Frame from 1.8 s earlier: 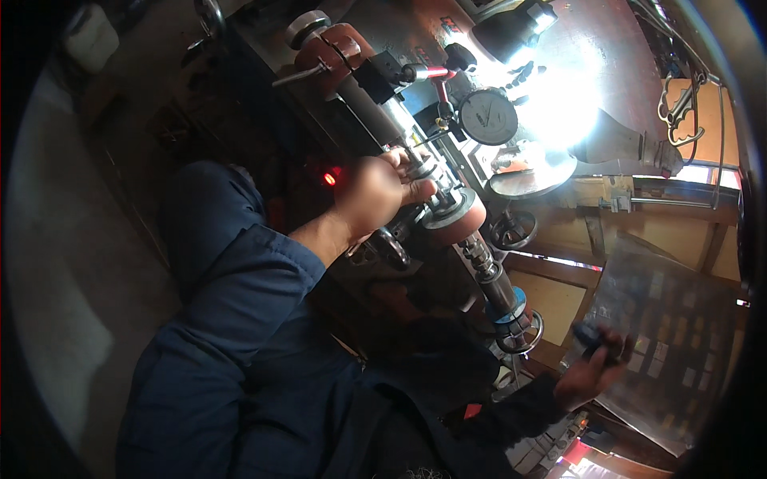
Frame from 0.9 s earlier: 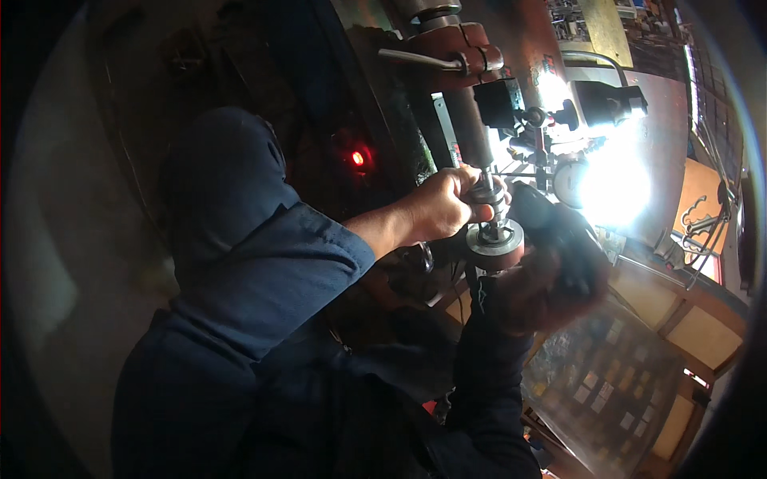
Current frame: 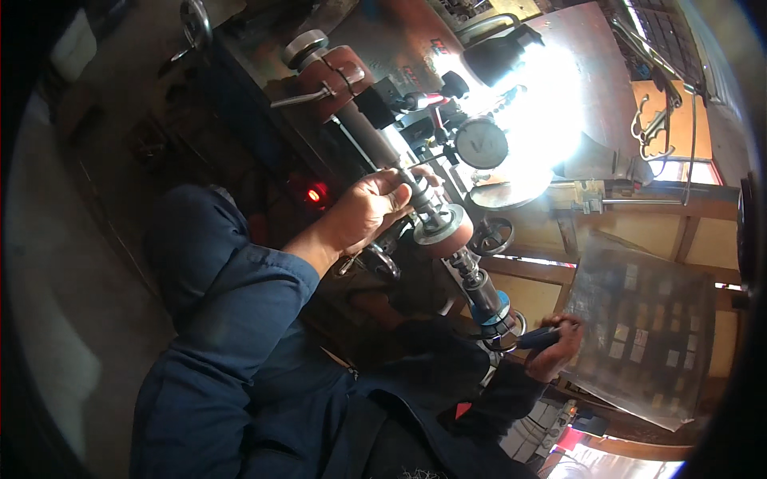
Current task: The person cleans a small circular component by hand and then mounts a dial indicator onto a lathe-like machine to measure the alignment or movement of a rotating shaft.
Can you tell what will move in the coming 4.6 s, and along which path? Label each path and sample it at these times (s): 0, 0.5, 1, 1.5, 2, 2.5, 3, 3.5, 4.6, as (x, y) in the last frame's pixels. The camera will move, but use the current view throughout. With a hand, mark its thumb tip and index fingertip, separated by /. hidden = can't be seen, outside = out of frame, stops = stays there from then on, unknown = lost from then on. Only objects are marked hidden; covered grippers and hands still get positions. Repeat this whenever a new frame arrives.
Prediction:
dark blue-handled hand tool: (539, 338) hidden hidden hidden hidden hidden hidden hidden (424, 196)
left hand: (412, 185)/(431, 172) (414, 187)/(414, 178) (407, 177)/(399, 180) (402, 179)/(395, 175) (404, 181)/(399, 179) (409, 183)/(402, 180) (399, 185)/(410, 164) (416, 200)/(415, 171) (433, 207)/(433, 192)
right hand: (562, 323)/(560, 316) (514, 344)/(514, 340) (519, 323)/(515, 318) (508, 321)/(502, 318) (505, 348)/(498, 351) (527, 327)/(518, 328) (519, 326)/(512, 324) (521, 331)/(516, 329) (427, 203)/(448, 181)

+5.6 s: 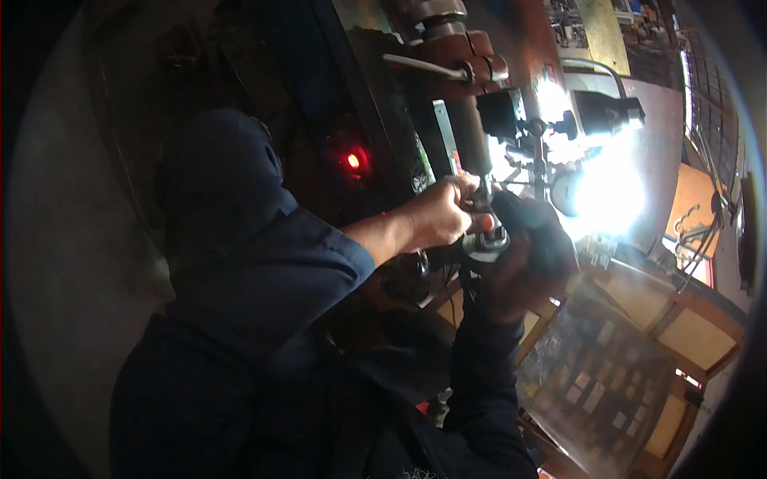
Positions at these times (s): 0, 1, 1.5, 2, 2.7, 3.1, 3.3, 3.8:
chrome spoked handwheel with crank: hidden (487, 363) (483, 349) stops
left hand: (488, 220)/(499, 205) (488, 233)/(496, 215) (475, 176)/(479, 172) (476, 172)/(483, 169) (477, 172)/(486, 168) (469, 167)/(479, 169) (479, 169)/(489, 171) (467, 167)/(486, 165)
right hand: (519, 218)/(525, 210) (494, 378)/(498, 370) (505, 350)/(501, 346) (484, 338)/(478, 335) (501, 360)/(485, 358) (505, 345)/(497, 338) (493, 337)/(485, 333) (481, 363)/(469, 364)

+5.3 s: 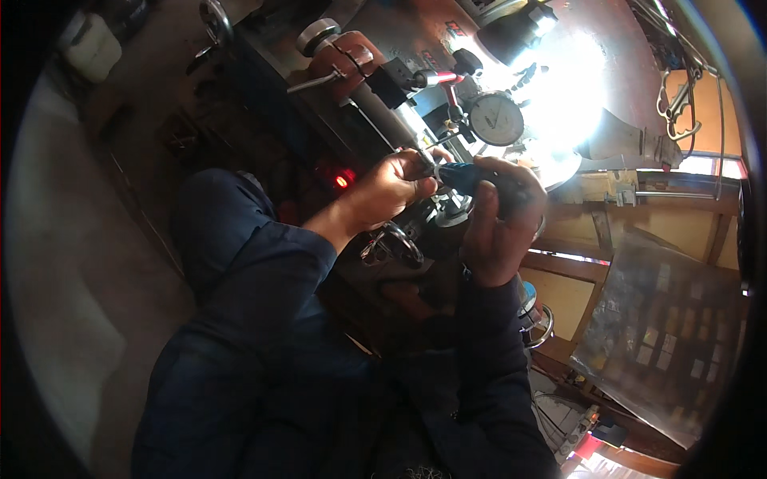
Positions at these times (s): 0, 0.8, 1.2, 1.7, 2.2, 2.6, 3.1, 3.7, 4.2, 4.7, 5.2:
dark blue-handled hand tool: (473, 180) (474, 185) (497, 182) (487, 191) hidden hidden hidden hidden hidden hidden hidden
steel camshaft: (441, 194) (440, 190) (441, 177) (437, 180) (444, 181) (445, 184) (446, 183) stops
left hand: (440, 184)/(452, 161) (438, 187)/(445, 165) (441, 183)/(445, 159) (436, 184)/(437, 165) (435, 167)/(443, 158) (434, 164)/(428, 160) (433, 163)/(426, 159) (430, 163)/(424, 162) (432, 165)/(427, 164) (322, 72)/(329, 70) (301, 6)/(309, 7)
right hand: (493, 187)/(517, 168) (478, 180)/(499, 159) (482, 184)/(508, 162) (491, 204)/(525, 176) (557, 340)/(561, 328) (542, 314)/(538, 310) (524, 340)/(519, 343) (553, 319)/(547, 318) (521, 329)/(514, 334) (566, 354)/(564, 350) (472, 415)/(480, 415)

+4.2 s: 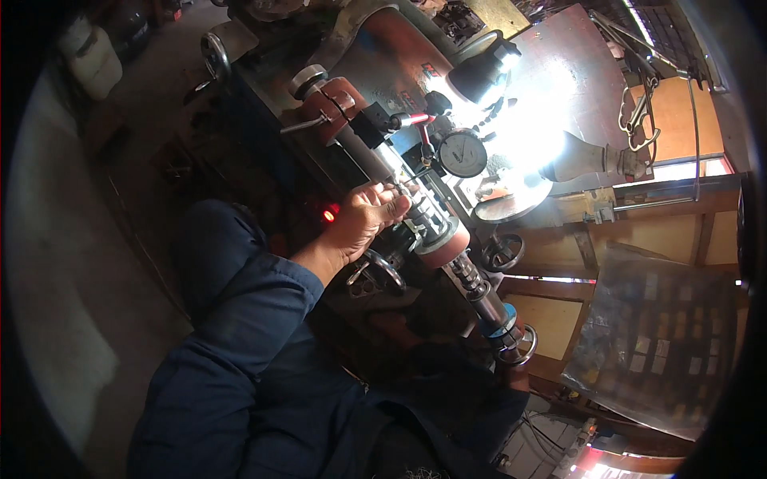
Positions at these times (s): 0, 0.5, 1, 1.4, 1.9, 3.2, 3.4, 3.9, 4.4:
small dark hex key: hidden hidden hidden hidden hidden (542, 416) (501, 377) (286, 158) hidden
left hand: (408, 196)/(404, 196) (308, 113)/(314, 111) (291, 49)/(298, 49) (280, 46)/(278, 35) (291, 65)/(293, 50) (304, 57)/(309, 77) (321, 58)/(321, 81) (320, 61)/(317, 79) (315, 59)/(316, 77)
right hand: (508, 351)/(502, 356) (555, 371)/(554, 367) (466, 439)/(475, 439) (480, 400)/(486, 402) (535, 326)/(543, 322) (533, 408)/(532, 406) (427, 346)/(426, 333) (277, 161)/(268, 170) (273, 144)/(273, 141)

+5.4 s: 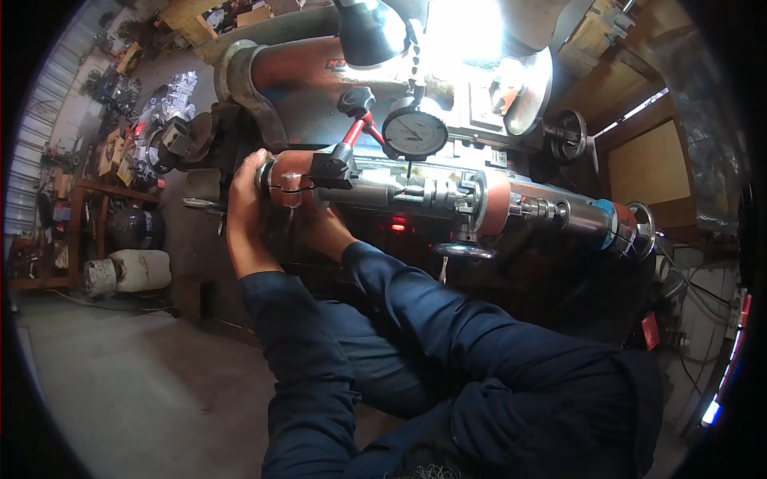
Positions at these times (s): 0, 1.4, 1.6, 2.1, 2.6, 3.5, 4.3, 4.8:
left hand: (260, 151)/(275, 161) (267, 151)/(286, 152) (263, 153)/(281, 153) (255, 157)/(279, 150) (251, 151)/(273, 145) (254, 167)/(269, 159) (250, 169)/(264, 161) (287, 168)/(256, 154)
right hand: (296, 209)/(290, 191) (296, 203)/(287, 197) (293, 202)/(284, 197) (271, 220)/(269, 210) (618, 285)/(620, 280) (642, 220)/(642, 210) (648, 244)/(640, 244) (653, 203)/(651, 207)

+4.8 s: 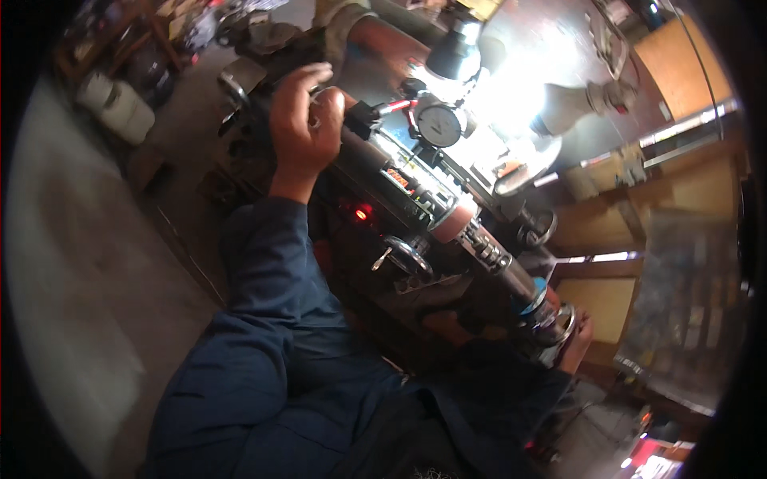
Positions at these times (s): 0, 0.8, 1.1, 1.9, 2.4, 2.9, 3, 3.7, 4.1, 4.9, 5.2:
dial indicator on red-armed magnetic stand: (439, 125) (421, 121) (415, 120) (408, 114) (407, 114) (342, 282) (350, 326) (338, 373) (337, 371) (336, 364) (336, 364)
chrome spoked handwheel with crank: (558, 328) (574, 311) (570, 310) (572, 316) (563, 319) stops
steel camshaft: (427, 196) (419, 188) (419, 188) (421, 188) (420, 191) (416, 187) (412, 185) (413, 185) (404, 182) (396, 192) (395, 196)
left hand: (333, 94)/(321, 71) (382, 122)/(375, 95) (383, 115)/(370, 99) (383, 110)/(365, 97) (379, 109)/(363, 96) (307, 294)/(306, 285) (316, 337)/(313, 326) (323, 409)/(311, 394) (302, 408)/(313, 394) (385, 191)/(403, 193) (425, 210)/(424, 194)
right hand: (582, 310)/(578, 314) (567, 302)/(573, 294) (566, 300)/(573, 293) (562, 316)/(573, 296) (571, 317)/(565, 295) (568, 312)/(562, 295) (567, 310)/(560, 293) (560, 315)/(559, 298) (552, 318)/(542, 318) (568, 322)/(569, 316) (567, 320)/(564, 319)

